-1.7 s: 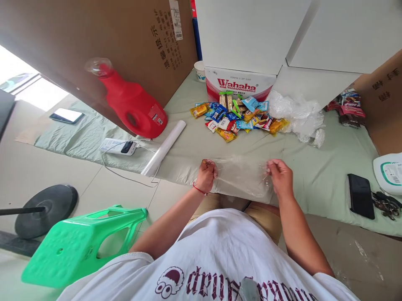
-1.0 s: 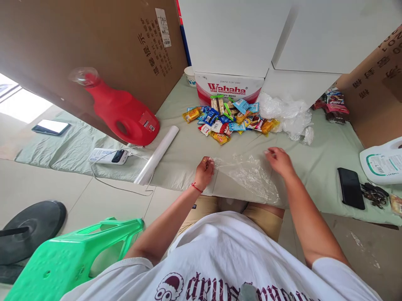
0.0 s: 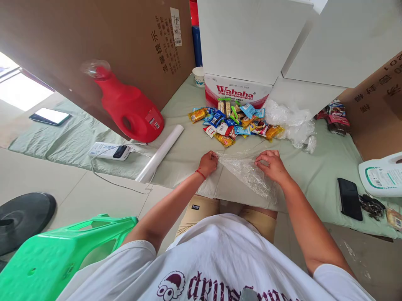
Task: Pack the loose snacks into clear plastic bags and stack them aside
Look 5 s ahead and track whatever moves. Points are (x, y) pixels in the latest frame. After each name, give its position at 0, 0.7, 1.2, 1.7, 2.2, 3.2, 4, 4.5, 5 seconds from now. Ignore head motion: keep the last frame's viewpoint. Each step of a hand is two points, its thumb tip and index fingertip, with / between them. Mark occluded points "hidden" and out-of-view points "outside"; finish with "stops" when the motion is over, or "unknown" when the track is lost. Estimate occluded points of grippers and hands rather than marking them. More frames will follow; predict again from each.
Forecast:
clear plastic wrap sheet: (246, 174) (247, 175) (241, 178) (238, 177) (229, 183) (229, 184) (232, 180) (225, 180) (230, 182)
light blue snack packet: (242, 130) (242, 130) (242, 130) (238, 131) (224, 169) (226, 176) (226, 176) (223, 172) hidden
red and white snack packet: (260, 129) (260, 129) (260, 129) (260, 129) (260, 129) (237, 161) (232, 173) stops
left hand: (219, 157)/(217, 157) (230, 164)/(235, 162) (226, 172)/(226, 160) (223, 176)/(221, 163) (218, 173)/(219, 162) (218, 174)/(219, 163) (208, 170)/(206, 159) (193, 171)/(191, 157) (226, 185)/(231, 186)
right hand: (256, 162)/(255, 163) (238, 209)/(235, 214) (267, 221)/(259, 221) (244, 137)/(241, 131) (232, 176)/(229, 173) (234, 166)/(230, 154) (236, 152)/(235, 152) (234, 185)/(226, 187) (235, 204)/(231, 194)

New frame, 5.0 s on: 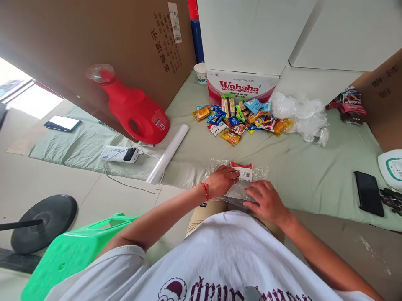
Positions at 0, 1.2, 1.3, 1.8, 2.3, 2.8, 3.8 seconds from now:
clear plastic wrap sheet: (239, 180) (227, 169) (227, 169) (231, 168) (237, 170) (235, 168) (242, 169)
left hand: (235, 183)/(240, 184) (205, 155)/(205, 154) (202, 149)/(203, 147) (220, 162)/(219, 161) (217, 166)/(218, 160) (233, 159)/(235, 160) (252, 185)/(255, 184)
right hand: (245, 202)/(240, 192) (245, 165)/(240, 166) (244, 166)/(241, 167) (245, 165)/(242, 166) (263, 160)/(259, 157) (237, 171)/(233, 158) (259, 172)/(252, 178)

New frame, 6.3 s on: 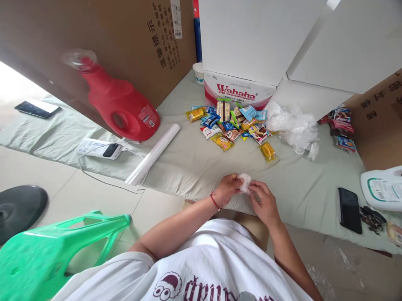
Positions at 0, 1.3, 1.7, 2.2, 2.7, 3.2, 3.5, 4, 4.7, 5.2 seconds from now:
clear plastic wrap sheet: (244, 182) (249, 188) (246, 187) (243, 188) (243, 184) (246, 184) (241, 187) (239, 183) (232, 188) (237, 173)
left hand: (249, 179)/(243, 183) (244, 185)/(240, 183) (242, 183)/(237, 184) (232, 175)/(227, 178) (228, 168)/(224, 173) (235, 178)/(232, 182) (217, 162)/(215, 169) (214, 160)/(214, 168) (204, 154)/(201, 155) (226, 188)/(231, 188)
right hand: (252, 192)/(248, 188) (263, 192)/(261, 192) (260, 190)/(260, 181) (263, 200)/(257, 202) (252, 193)/(250, 193) (252, 192)/(254, 190) (264, 195)/(263, 193) (255, 196)/(258, 190) (255, 180)/(257, 178) (253, 162)/(255, 164)

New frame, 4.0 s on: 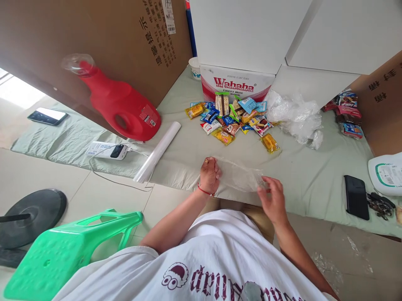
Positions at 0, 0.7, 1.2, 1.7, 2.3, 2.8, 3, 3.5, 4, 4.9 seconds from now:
clear plastic wrap sheet: (241, 176) (234, 180) (238, 166) (241, 169) (245, 171) (243, 176) (242, 177) (244, 178) (245, 174) (242, 177)
light blue snack packet: (261, 106) (261, 106) (261, 106) (261, 106) (261, 106) (261, 106) (261, 106) (259, 107) (270, 105) (232, 177)
left hand: (215, 154)/(215, 162) (204, 149)/(202, 150) (228, 181)/(233, 181) (230, 186)/(230, 186) (229, 163)/(230, 153) (226, 168)/(228, 156) stops
right hand: (257, 187)/(260, 182) (256, 171)/(259, 170) (254, 154)/(256, 156) (261, 136)/(259, 131) (273, 170)/(271, 166) (245, 132)/(244, 131) (249, 131)/(250, 128) (265, 106)/(266, 105) (273, 109)/(281, 116) (272, 149)/(277, 143)

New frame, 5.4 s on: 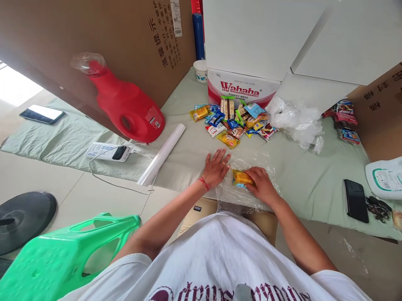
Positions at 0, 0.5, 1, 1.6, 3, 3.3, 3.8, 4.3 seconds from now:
clear plastic wrap sheet: (246, 182) (248, 178) (246, 183) (246, 184) (237, 182) (235, 177) (230, 175) (238, 175)
light blue snack packet: (239, 184) hidden hidden (238, 172) hidden hidden hidden hidden
yellow-orange snack packet: (242, 177) (246, 178) (244, 178) (240, 178) (232, 177) (231, 175) (233, 174) (235, 174)
left hand: (228, 166)/(230, 155) (246, 191)/(253, 184) (242, 192)/(251, 185) (233, 196)/(243, 191) (229, 186)/(229, 174) (228, 184)/(229, 181) (216, 170)/(210, 169) (216, 170)/(214, 170)
right hand: (245, 184)/(241, 172) (247, 155)/(247, 146) (254, 180)/(243, 180) (248, 185)/(238, 187) (238, 171)/(235, 170) (238, 171)/(236, 172) (238, 170)/(238, 173) (258, 161)/(254, 160)

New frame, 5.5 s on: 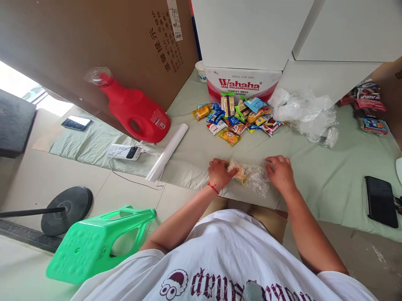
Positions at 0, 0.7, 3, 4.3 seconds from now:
clear plastic wrap sheet: (247, 176) (246, 174) (350, 103) (347, 107)
yellow-orange snack packet: (238, 172) (240, 172) hidden (346, 111)
left hand: (237, 170)/(228, 165) (238, 171)/(230, 169) (217, 169)/(219, 167) (237, 170)/(232, 173)
right hand: (262, 166)/(261, 163) (260, 172)/(259, 167) (356, 89)/(351, 94) (334, 137)/(337, 144)

